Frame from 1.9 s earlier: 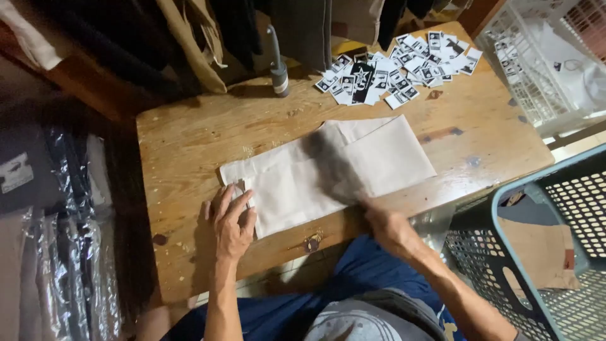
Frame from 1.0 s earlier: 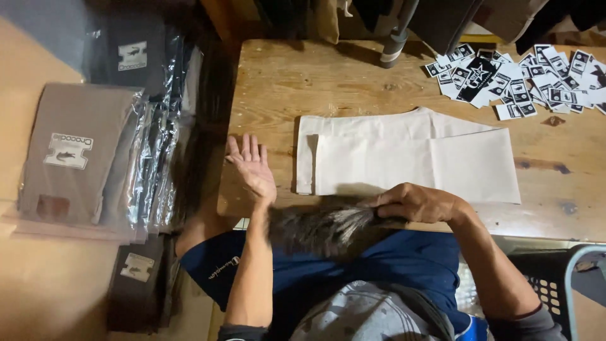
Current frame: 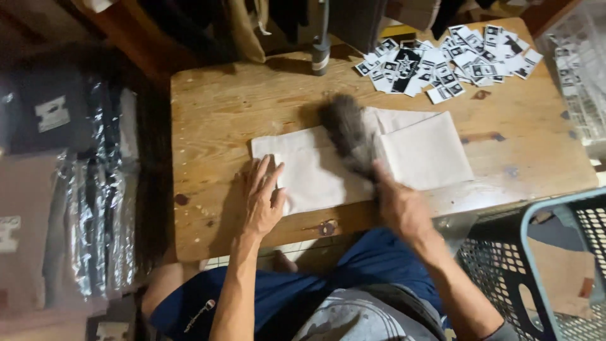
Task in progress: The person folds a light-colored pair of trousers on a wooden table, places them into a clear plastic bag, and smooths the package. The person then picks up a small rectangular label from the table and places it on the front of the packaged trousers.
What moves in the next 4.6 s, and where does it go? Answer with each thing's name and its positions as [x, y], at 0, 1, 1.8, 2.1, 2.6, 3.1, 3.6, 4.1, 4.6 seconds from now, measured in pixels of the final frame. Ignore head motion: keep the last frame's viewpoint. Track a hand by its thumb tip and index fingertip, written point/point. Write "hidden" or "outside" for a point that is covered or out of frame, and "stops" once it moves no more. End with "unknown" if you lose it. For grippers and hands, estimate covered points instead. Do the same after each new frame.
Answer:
dark feather duster: [354, 140] [539, 190] [289, 89] stops
small translucent plastic bag: hidden hidden hidden hidden hidden hidden hidden [429, 247] [425, 178]
left hand: [284, 188]/[284, 166] [277, 193]/[290, 176] [277, 194]/[282, 171] [277, 193]/[278, 167] [307, 180]/[291, 155] [309, 178]/[287, 151] [308, 176]/[286, 150] [304, 177]/[282, 151] [303, 181]/[282, 154]
right hand: [392, 191]/[374, 170] [512, 238]/[532, 216] [302, 109]/[301, 83] [358, 169]/[364, 137] [433, 162]/[444, 138] [454, 239]/[453, 234] [427, 249]/[453, 253] [433, 240]/[436, 247] [456, 203]/[461, 197]

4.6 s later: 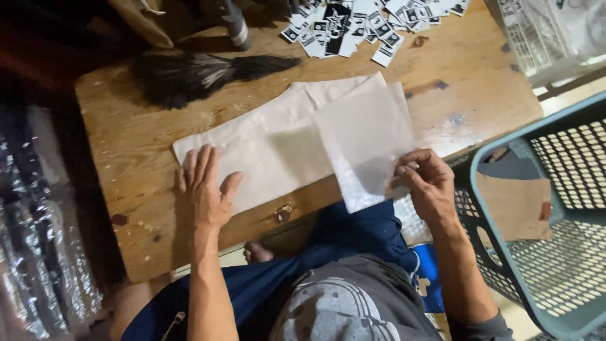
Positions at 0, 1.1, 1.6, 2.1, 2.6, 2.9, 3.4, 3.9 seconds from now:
small translucent plastic bag: [365, 147] [399, 219] [249, 147] [234, 163] [285, 175] [379, 224] hidden hidden
left hand: [242, 175]/[214, 150] [216, 170]/[190, 149] [171, 181]/[147, 165] [162, 181]/[143, 164] [190, 172]/[171, 155] [211, 172]/[206, 155] [216, 172]/[205, 156] [217, 170]/[205, 155]
right hand: [399, 167]/[402, 160] [399, 216]/[391, 217] [283, 166]/[278, 156] [256, 181]/[252, 170] [312, 184]/[307, 178] [399, 223]/[392, 221] [406, 209]/[420, 201] [404, 177]/[407, 172]

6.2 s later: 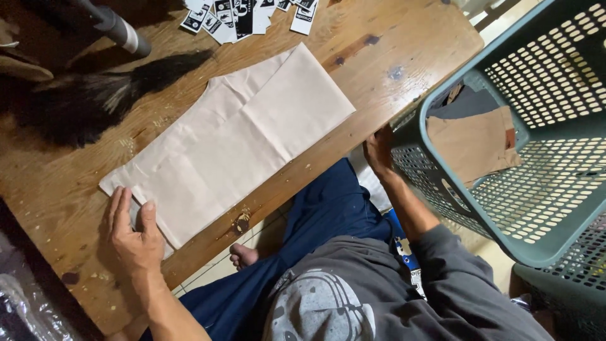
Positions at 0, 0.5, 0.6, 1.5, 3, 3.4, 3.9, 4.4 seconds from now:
right hand: [378, 137]/[365, 123] [366, 131]/[372, 117] [362, 134]/[369, 122] [380, 173]/[394, 164] [381, 168]/[392, 170] [400, 161]/[412, 157] [415, 152]/[403, 155] [386, 160]/[389, 156]

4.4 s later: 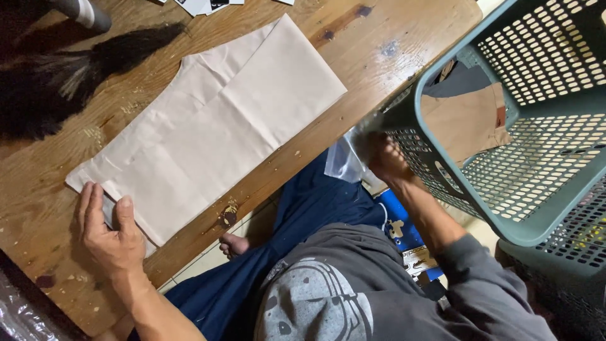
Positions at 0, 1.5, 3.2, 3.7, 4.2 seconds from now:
right hand: [376, 143]/[378, 138] [368, 152]/[380, 148] [367, 120]/[377, 115] [411, 158]/[378, 147] [358, 133]/[383, 131]

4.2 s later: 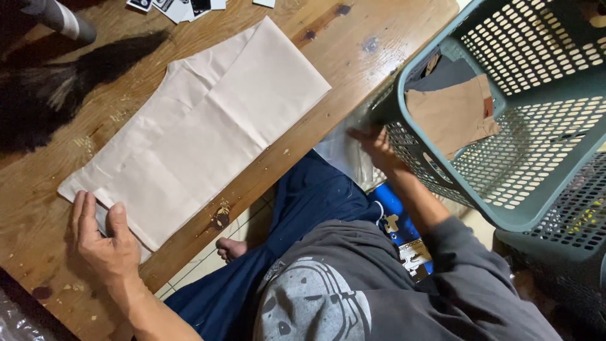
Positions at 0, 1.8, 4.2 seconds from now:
left hand: [117, 203]/[92, 194] [121, 202]/[96, 195] [129, 207]/[105, 199]
right hand: [349, 130]/[374, 127] [365, 168]/[367, 161] [398, 175]/[395, 164]

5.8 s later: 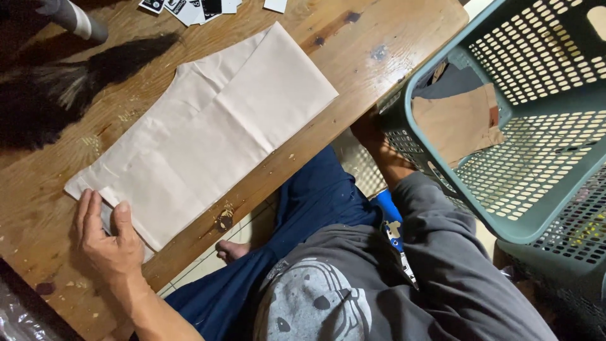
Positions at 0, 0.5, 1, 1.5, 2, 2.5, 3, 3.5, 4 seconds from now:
large clear plastic bag: hidden [355, 140] [312, 185] [243, 138] [184, 116] [195, 134] [186, 168] [165, 168] [151, 179]
left hand: [120, 204]/[97, 194] [118, 203]/[95, 193] [115, 207]/[88, 198] [106, 211]/[77, 198] [109, 208]/[82, 197] [110, 209]/[80, 196] [108, 210]/[77, 198] [106, 210]/[78, 199] [150, 214]/[74, 197]
right hand: [355, 119]/[356, 117] [369, 138]/[366, 136] [315, 139]/[325, 121] [224, 64]/[230, 50] [182, 66]/[195, 38] [227, 146]/[221, 126] [246, 102]/[239, 95] [200, 202]/[191, 193] [196, 186]/[187, 183]

